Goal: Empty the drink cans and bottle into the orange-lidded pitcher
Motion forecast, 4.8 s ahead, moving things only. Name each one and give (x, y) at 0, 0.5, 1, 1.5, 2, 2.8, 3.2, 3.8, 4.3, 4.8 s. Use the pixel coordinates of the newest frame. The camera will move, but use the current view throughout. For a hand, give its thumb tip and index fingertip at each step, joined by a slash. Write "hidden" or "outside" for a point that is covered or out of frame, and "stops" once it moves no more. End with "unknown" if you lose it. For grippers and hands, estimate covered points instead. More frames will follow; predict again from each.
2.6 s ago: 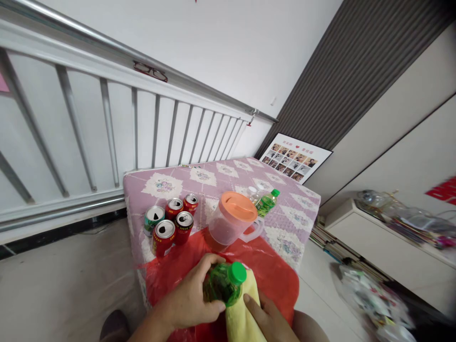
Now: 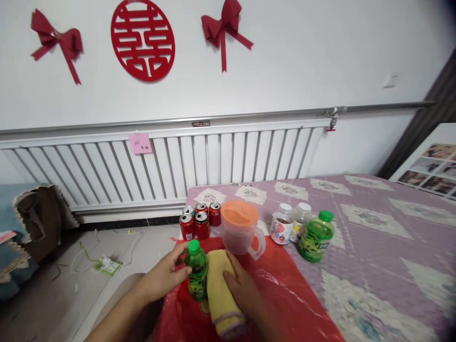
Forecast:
small green bottle with green cap: (197, 273) (197, 277) (197, 274) (198, 277) (199, 278) (199, 277) (206, 284) (205, 280) (202, 276) (201, 275)
folded yellow cloth: (224, 292) (220, 281) (218, 282) (222, 289) (222, 283) (223, 285) (228, 277) (230, 290) (226, 292) (225, 281)
left hand: (194, 268)/(199, 244) (200, 267)/(202, 255) (201, 269)/(202, 250) (200, 269)/(198, 248) (200, 271)/(200, 249) (200, 276)/(203, 252) (199, 290)/(213, 258) (201, 278)/(203, 249) (199, 270)/(200, 249) (200, 270)/(200, 248)
right hand: (225, 269)/(225, 249) (223, 260)/(223, 242) (226, 258)/(226, 239) (225, 270)/(223, 249) (225, 263)/(224, 244) (229, 262)/(227, 240) (233, 253)/(230, 238) (231, 270)/(228, 251) (229, 271)/(225, 251) (232, 259)/(231, 241)

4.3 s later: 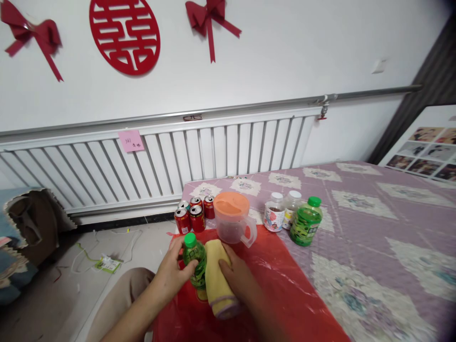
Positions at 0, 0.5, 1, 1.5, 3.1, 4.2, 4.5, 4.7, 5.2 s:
folded yellow cloth: (220, 278) (218, 268) (221, 280) (219, 269) (218, 273) (220, 281) (215, 269) stops
right hand: (222, 258)/(219, 240) (224, 247)/(224, 230) (222, 261)/(220, 243) (223, 249)/(222, 233) (219, 251)/(217, 235) (221, 265)/(219, 246) (221, 252)/(223, 233) (219, 256)/(220, 238) (219, 255)/(222, 234)

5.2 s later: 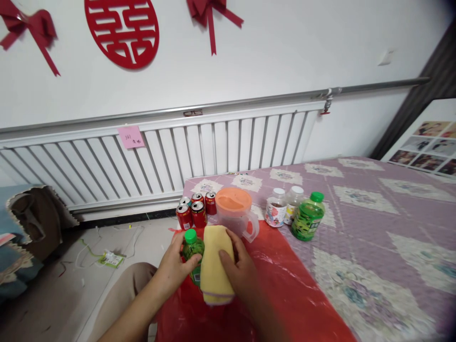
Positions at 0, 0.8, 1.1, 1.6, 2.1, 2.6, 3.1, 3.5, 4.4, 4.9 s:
small green bottle with green cap: (194, 257) (196, 262) (193, 258) (196, 262) (198, 266) (199, 266) (194, 263) (194, 263) (190, 263) (195, 264)
folded yellow cloth: (217, 264) (220, 273) (217, 264) (219, 268) (221, 264) (222, 267) (218, 272) (217, 267) (214, 271) (220, 275)
left hand: (198, 254)/(195, 234) (196, 259)/(200, 234) (196, 254)/(191, 234) (195, 259)/(195, 237) (195, 271)/(205, 246) (203, 268)/(200, 241) (196, 264)/(193, 236) (196, 263)/(194, 239) (189, 269)/(194, 231) (193, 267)/(193, 235)
right hand: (222, 250)/(225, 230) (222, 255)/(221, 238) (223, 247)/(223, 229) (223, 251)/(222, 233) (225, 243)/(224, 231) (223, 249)/(221, 236) (222, 254)/(220, 235) (221, 250)/(221, 234) (218, 250)/(217, 234) (221, 257)/(220, 243)

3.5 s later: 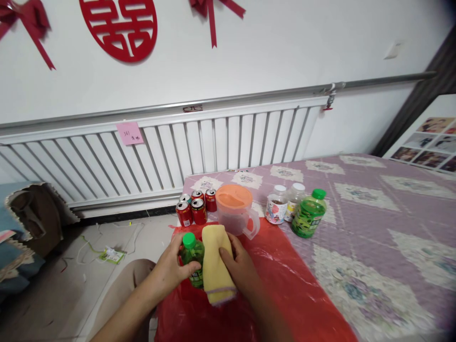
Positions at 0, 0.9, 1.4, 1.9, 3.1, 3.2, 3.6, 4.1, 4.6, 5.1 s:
small green bottle with green cap: (194, 260) (190, 260) (195, 262) (194, 261) (195, 259) (193, 258) (201, 267) (198, 264) (195, 262) (193, 259)
left hand: (197, 260)/(194, 237) (189, 267)/(195, 228) (193, 265)/(193, 232) (196, 260)/(196, 238) (196, 256)/(194, 232) (195, 257)/(195, 236) (193, 276)/(208, 246) (198, 265)/(198, 240) (197, 262)/(197, 240) (196, 252)/(193, 236)
right hand: (221, 247)/(221, 231) (218, 248)/(218, 231) (222, 255)/(220, 240) (224, 245)/(222, 230) (224, 245)/(222, 230) (221, 247)/(219, 231) (225, 239)/(221, 232) (223, 252)/(222, 240) (223, 244)/(223, 229) (219, 254)/(218, 246)

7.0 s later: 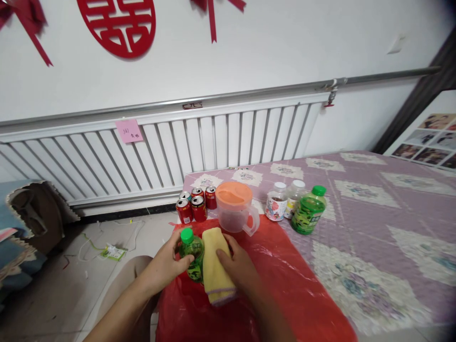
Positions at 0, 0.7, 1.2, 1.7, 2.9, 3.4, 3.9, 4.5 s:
small green bottle with green cap: (192, 255) (193, 259) (198, 261) (198, 258) (194, 256) (199, 261) (200, 261) (197, 258)
left hand: (194, 255)/(194, 232) (194, 263)/(201, 246) (190, 264)/(198, 240) (194, 256)/(198, 234) (193, 256)/(190, 232) (194, 268)/(204, 243) (192, 268)/(201, 240) (191, 261)/(197, 235)
right hand: (219, 250)/(218, 234) (221, 242)/(219, 231) (221, 243)/(219, 236) (222, 250)/(220, 235) (219, 246)/(217, 236) (224, 237)/(218, 232) unknown

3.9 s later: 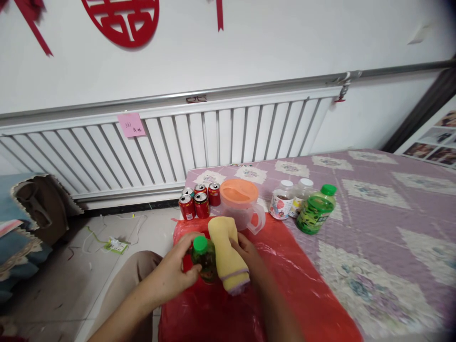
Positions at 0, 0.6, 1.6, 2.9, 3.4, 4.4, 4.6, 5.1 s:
small green bottle with green cap: (204, 259) (201, 257) (198, 250) (204, 257) (202, 256) (203, 254) (209, 260) (208, 259)
folded yellow cloth: (227, 260) (225, 259) (224, 258) (228, 270) (230, 261) (228, 263) (234, 262) (232, 261)
left hand: (196, 266)/(206, 238) (195, 259)/(202, 233) (199, 246)/(195, 229) (200, 256)/(205, 232) (203, 251)/(199, 234) (203, 252)/(204, 236) (203, 265)/(214, 244) (198, 262)/(208, 237)

